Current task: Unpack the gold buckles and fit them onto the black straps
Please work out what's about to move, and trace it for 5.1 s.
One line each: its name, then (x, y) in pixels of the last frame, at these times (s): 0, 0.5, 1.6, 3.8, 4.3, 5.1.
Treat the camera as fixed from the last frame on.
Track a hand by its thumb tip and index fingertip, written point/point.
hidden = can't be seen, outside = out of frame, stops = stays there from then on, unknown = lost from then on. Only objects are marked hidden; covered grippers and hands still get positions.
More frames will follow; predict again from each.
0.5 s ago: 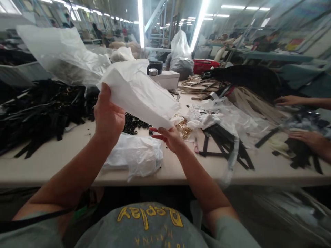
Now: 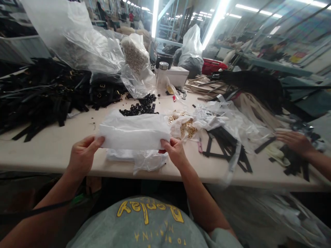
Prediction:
white paper buckle wrapper: (134, 132) (148, 138) (173, 142) hidden hidden hidden
white paper buckle wrapper: hidden hidden hidden (210, 98) (177, 114) (179, 111)
left hand: (102, 137)/(102, 137) (148, 137)/(150, 136) (150, 142)/(150, 139) (138, 122)/(137, 117) (176, 111)/(177, 110) (180, 102)/(176, 105)
right hand: (160, 140)/(159, 144) (155, 146)/(156, 151) (184, 139)/(189, 142) (213, 99)/(207, 99) (181, 114)/(174, 115) (185, 114)/(178, 116)

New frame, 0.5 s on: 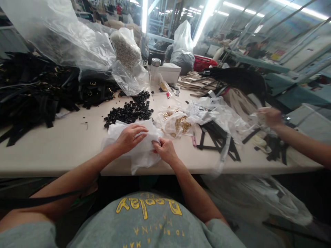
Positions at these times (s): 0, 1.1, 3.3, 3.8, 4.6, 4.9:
white paper buckle wrapper: (145, 134) (170, 137) hidden hidden hidden hidden
white paper buckle wrapper: hidden hidden (203, 94) (172, 110) (174, 107) (181, 107)
left hand: (145, 134)/(147, 133) (147, 138)/(147, 136) (135, 120)/(132, 114) (171, 108)/(172, 106) (174, 98)/(171, 101) (185, 98)/(186, 89)
right hand: (152, 142)/(154, 148) (180, 134)/(185, 136) (205, 95)/(200, 95) (176, 110)/(169, 112) (180, 110)/(173, 112) (174, 111)/(180, 104)

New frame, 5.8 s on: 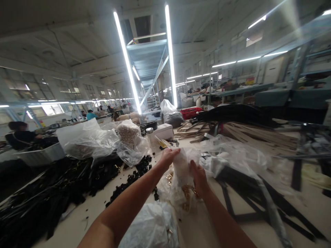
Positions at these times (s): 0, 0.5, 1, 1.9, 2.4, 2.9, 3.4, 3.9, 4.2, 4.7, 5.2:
white paper buckle wrapper: (182, 167) (183, 153) (181, 150) (177, 137) (157, 157) (126, 195) (125, 237) (137, 229) (142, 231) (138, 232) (139, 229)
left hand: (182, 148)/(181, 155) (182, 138)/(180, 142) (181, 135)/(179, 137) (164, 123)/(165, 126) (134, 143)/(135, 145) (97, 190)/(97, 187) outside/(98, 245) (137, 224)/(142, 219) (137, 226)/(143, 216) (133, 229)/(134, 227) (131, 228)/(134, 226)
right hand: (190, 161)/(187, 165) (187, 168)/(186, 167) (188, 167)/(188, 163) (193, 170)/(189, 163) (193, 162)/(190, 155) (153, 201)/(156, 182) (148, 231)/(148, 209) (153, 237)/(151, 213) (160, 228)/(157, 211) (136, 220)/(139, 205) (149, 206)/(147, 205)

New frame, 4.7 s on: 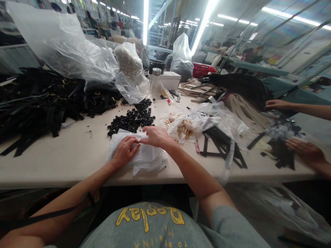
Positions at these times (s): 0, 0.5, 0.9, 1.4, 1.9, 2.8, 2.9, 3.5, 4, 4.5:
stack of white wrapping sheets: (140, 157) (140, 157) (140, 157) (140, 157) (140, 157) (144, 143) (139, 147) (141, 149) stops
left hand: (139, 145)/(139, 144) (138, 144)/(138, 143) (139, 145)/(140, 142) (141, 145)/(144, 141) (141, 144)/(143, 141) (147, 156)/(148, 142) (146, 155)/(145, 144) (139, 143)/(139, 142) (140, 146)/(135, 149) (141, 147)/(138, 147)
right hand: (141, 140)/(143, 132) (153, 135)/(149, 134) (165, 127)/(162, 126) (152, 170)/(151, 162) (152, 161)/(148, 156) (174, 129)/(168, 128) (165, 135)/(159, 133) (161, 154)/(156, 150) (143, 162)/(145, 163) (162, 151)/(164, 151)

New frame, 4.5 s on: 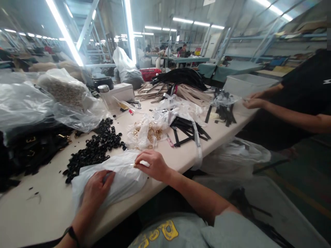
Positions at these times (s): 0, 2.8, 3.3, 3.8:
left hand: (113, 174)/(111, 175) (115, 176)/(115, 169) unknown

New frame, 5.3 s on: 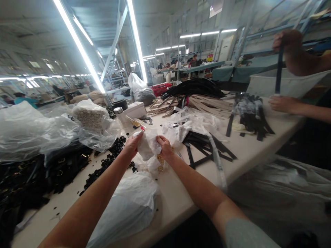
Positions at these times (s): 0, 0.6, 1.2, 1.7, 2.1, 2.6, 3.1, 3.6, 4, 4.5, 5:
white paper buckle wrapper: (148, 145) (147, 133) (149, 135) (148, 135) (145, 129) (149, 135) (145, 130) (151, 123) (151, 119) (148, 116) (149, 118)
left hand: (145, 132)/(143, 135) (138, 121)/(137, 127) (144, 121)/(146, 123) (143, 121)/(144, 123) (130, 120)/(131, 121) (141, 133)/(138, 134) (132, 126)/(132, 127) (143, 109)/(143, 111) (146, 104)/(145, 105) (141, 102)/(141, 103) (143, 104)/(142, 103)

